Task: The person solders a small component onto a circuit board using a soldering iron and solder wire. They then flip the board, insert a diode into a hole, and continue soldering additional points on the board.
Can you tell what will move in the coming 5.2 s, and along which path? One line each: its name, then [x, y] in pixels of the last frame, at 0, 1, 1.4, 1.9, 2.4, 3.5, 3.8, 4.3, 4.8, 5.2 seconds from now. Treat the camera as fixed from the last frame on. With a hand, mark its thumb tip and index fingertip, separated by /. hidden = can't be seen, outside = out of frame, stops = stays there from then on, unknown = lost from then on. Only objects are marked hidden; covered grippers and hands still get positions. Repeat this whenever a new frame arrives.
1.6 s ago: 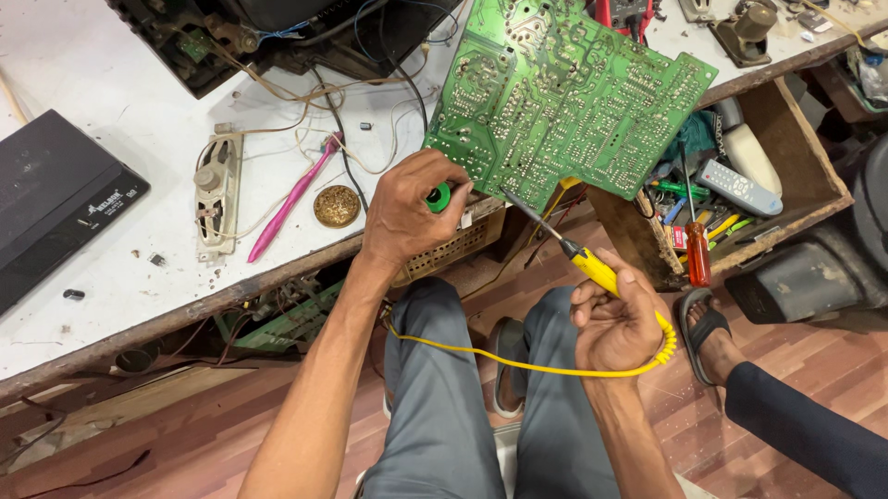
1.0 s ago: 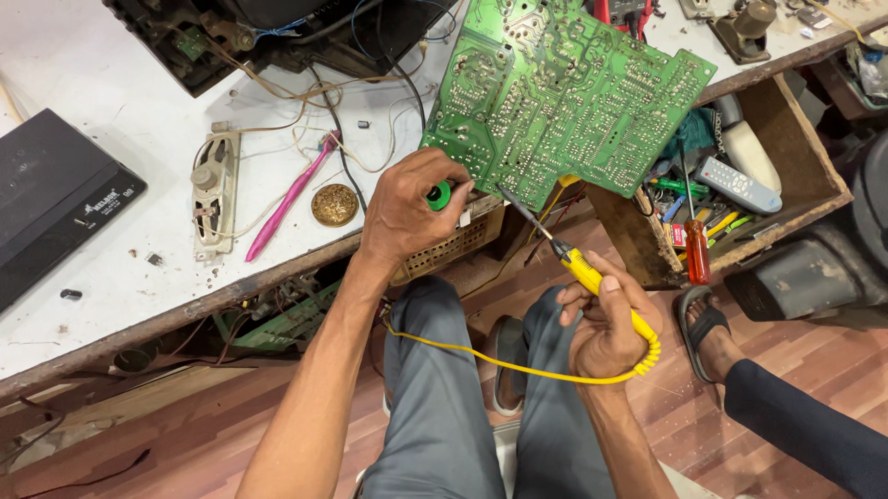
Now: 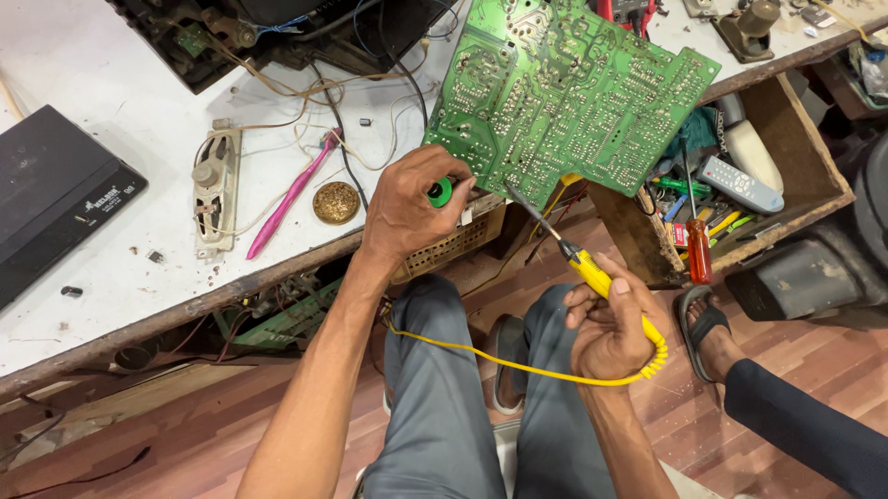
yellow soldering iron: [587, 268] [585, 266] [592, 269] [592, 270] [562, 287] [544, 287] [544, 288] [546, 289] [548, 293] [552, 284]
right hand: [626, 282]/[600, 257] [626, 281]/[599, 258] [634, 287]/[607, 261] [634, 288]/[606, 264] [589, 311]/[580, 285] [560, 310]/[555, 284] [559, 310]/[555, 283] [560, 315]/[556, 287] [564, 319]/[560, 291] [568, 310]/[565, 281]

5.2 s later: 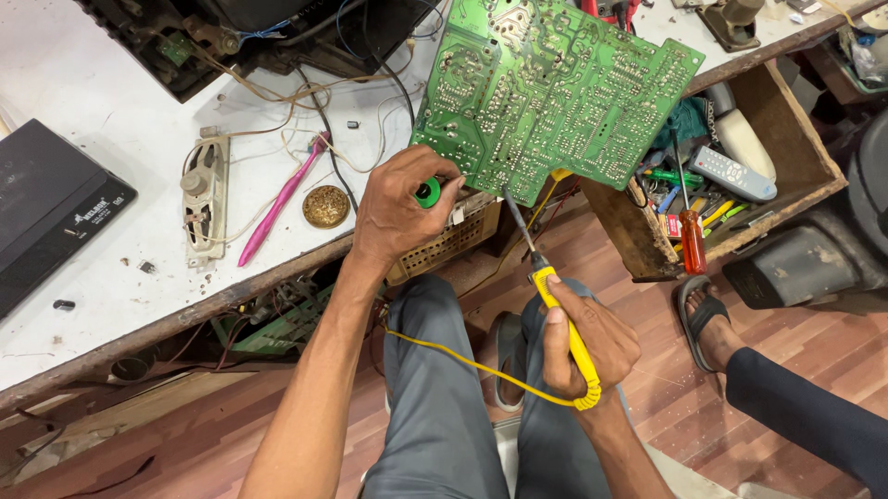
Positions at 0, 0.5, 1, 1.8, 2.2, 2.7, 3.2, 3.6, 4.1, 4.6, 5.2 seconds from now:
yellow soldering iron: [545, 279] [546, 278] [546, 280] [429, 325] [392, 296] [340, 270] [502, 307] [544, 285] stops
green solder wire spool: [427, 193] [428, 191] [428, 193] [226, 223] [209, 226] [232, 220] [258, 223] [255, 221] stops
left hand: [455, 183]/[453, 175] [455, 184]/[452, 175] [456, 183]/[453, 175] [250, 177]/[236, 177] [230, 184]/[219, 186] [256, 185]/[247, 184] [279, 185]/[269, 184] stops
right hand: [561, 304]/[557, 275] [561, 301]/[557, 276] [562, 302]/[559, 275] [444, 355]/[438, 331] [409, 322]/[399, 294] [346, 290]/[340, 263] [516, 336]/[511, 307] [559, 312]/[555, 285] stops

